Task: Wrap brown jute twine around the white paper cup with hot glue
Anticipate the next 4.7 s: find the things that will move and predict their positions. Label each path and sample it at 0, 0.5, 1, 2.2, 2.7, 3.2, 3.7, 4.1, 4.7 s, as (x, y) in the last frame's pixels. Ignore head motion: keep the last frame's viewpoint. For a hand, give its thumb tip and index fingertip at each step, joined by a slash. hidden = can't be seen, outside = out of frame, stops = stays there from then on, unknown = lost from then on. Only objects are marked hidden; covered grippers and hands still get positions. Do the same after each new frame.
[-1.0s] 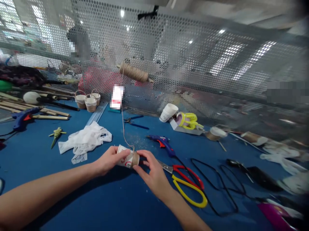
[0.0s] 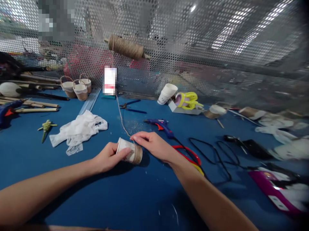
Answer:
white paper cup partly wrapped in twine: (130, 152) (131, 156) (130, 156) (127, 150) (125, 146) stops
blue hot glue gun: (161, 125) (161, 125) (161, 125) (170, 136) (162, 150) (162, 152) (161, 154) stops
brown jute twine strand: (121, 119) (116, 121) (116, 120) (116, 119) stops
left hand: (130, 149)/(127, 161) (133, 154)/(130, 165) (134, 155)/(130, 162) (130, 148)/(128, 155) (128, 144)/(128, 150) stops
right hand: (134, 137)/(130, 141) (128, 145)/(125, 141) (133, 137)/(132, 134) (160, 146)/(161, 150) (156, 159)/(157, 165) (163, 161)/(153, 162) (168, 159)/(155, 161) (170, 161)/(154, 163) (169, 162)/(155, 164)

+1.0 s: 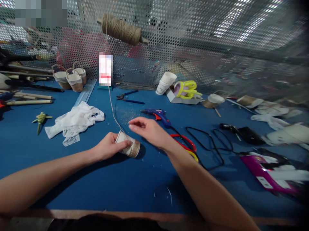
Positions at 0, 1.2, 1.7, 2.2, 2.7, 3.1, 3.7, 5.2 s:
white paper cup partly wrapped in twine: (128, 145) (125, 139) (123, 135) stops
blue hot glue gun: (158, 116) (167, 123) (158, 138) (158, 140) (157, 141) (157, 142) stops
left hand: (132, 143)/(128, 151) (127, 137)/(126, 144) (126, 133)/(125, 140) (126, 133)/(126, 140) (126, 134)/(126, 141) (126, 134)/(126, 140) stops
right hand: (130, 126)/(129, 124) (157, 134)/(158, 138) (153, 147)/(154, 152) (160, 148)/(150, 150) (165, 146)/(152, 149) (167, 147)/(151, 151) (166, 149)/(151, 152) (159, 147)/(152, 154)

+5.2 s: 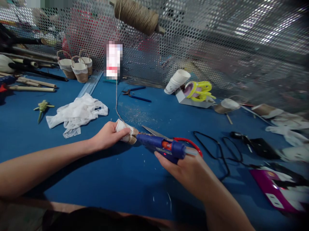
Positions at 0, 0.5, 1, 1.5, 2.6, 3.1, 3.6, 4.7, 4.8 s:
blue hot glue gun: (162, 147) (164, 145) (165, 143) (165, 141) (162, 146) (164, 140) (165, 141) (169, 133) (172, 126)
left hand: (130, 129)/(129, 136) (130, 131)/(129, 138) (128, 134)/(128, 141) (129, 133)/(128, 140) (130, 130)/(129, 137) (129, 135)/(126, 143) (129, 135)/(127, 142) (129, 128)/(127, 134) (129, 127)/(127, 133)

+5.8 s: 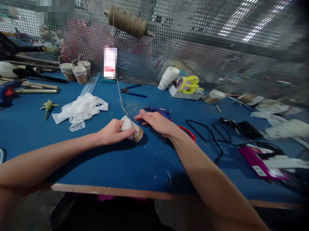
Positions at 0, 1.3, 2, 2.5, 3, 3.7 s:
white paper cup partly wrapped in twine: (132, 130) (133, 130) (132, 130) (132, 129) (130, 126) (128, 124)
brown jute twine strand: (121, 99) (134, 89) (131, 92) (129, 93) (127, 94) (120, 96)
left hand: (134, 131)/(128, 137) (136, 128)/(134, 135) (135, 128)/(134, 134) (135, 126)/(134, 132) (133, 120)/(132, 125) (129, 111)/(125, 123)
right hand: (139, 111)/(137, 121) (139, 112)/(140, 115) (136, 115)/(136, 119) (134, 117)/(135, 120) (137, 113)/(137, 116) (133, 126)/(135, 122)

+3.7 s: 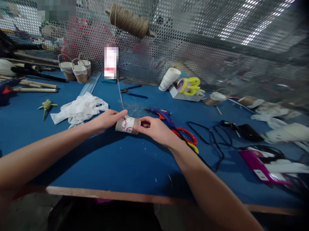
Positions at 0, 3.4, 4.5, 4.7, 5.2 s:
white paper cup partly wrapped in twine: (128, 125) (126, 132) (130, 122) (130, 123) (133, 122)
magenta cloth: (104, 201) (112, 180) (121, 159) stops
right hand: (134, 127)/(135, 123) (164, 172)/(164, 178) (143, 123)/(143, 124) (142, 124)/(144, 125) (145, 117)/(143, 114)

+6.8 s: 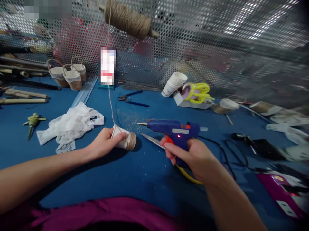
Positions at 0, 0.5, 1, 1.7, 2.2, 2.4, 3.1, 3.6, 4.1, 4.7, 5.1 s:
blue hot glue gun: (175, 131) (162, 148) (158, 150) (158, 152) (158, 152) (159, 150) (160, 147) (159, 144) (162, 147) (161, 150) (160, 151)
right hand: (164, 142)/(167, 148) (153, 156)/(157, 160) (154, 154)/(155, 155) (154, 158)/(156, 159) (154, 158)/(154, 158) (155, 156)/(155, 157) (154, 154)/(154, 154) (155, 149)/(160, 161) (155, 154)/(167, 168) (155, 154)/(155, 158) (156, 156)/(154, 159)

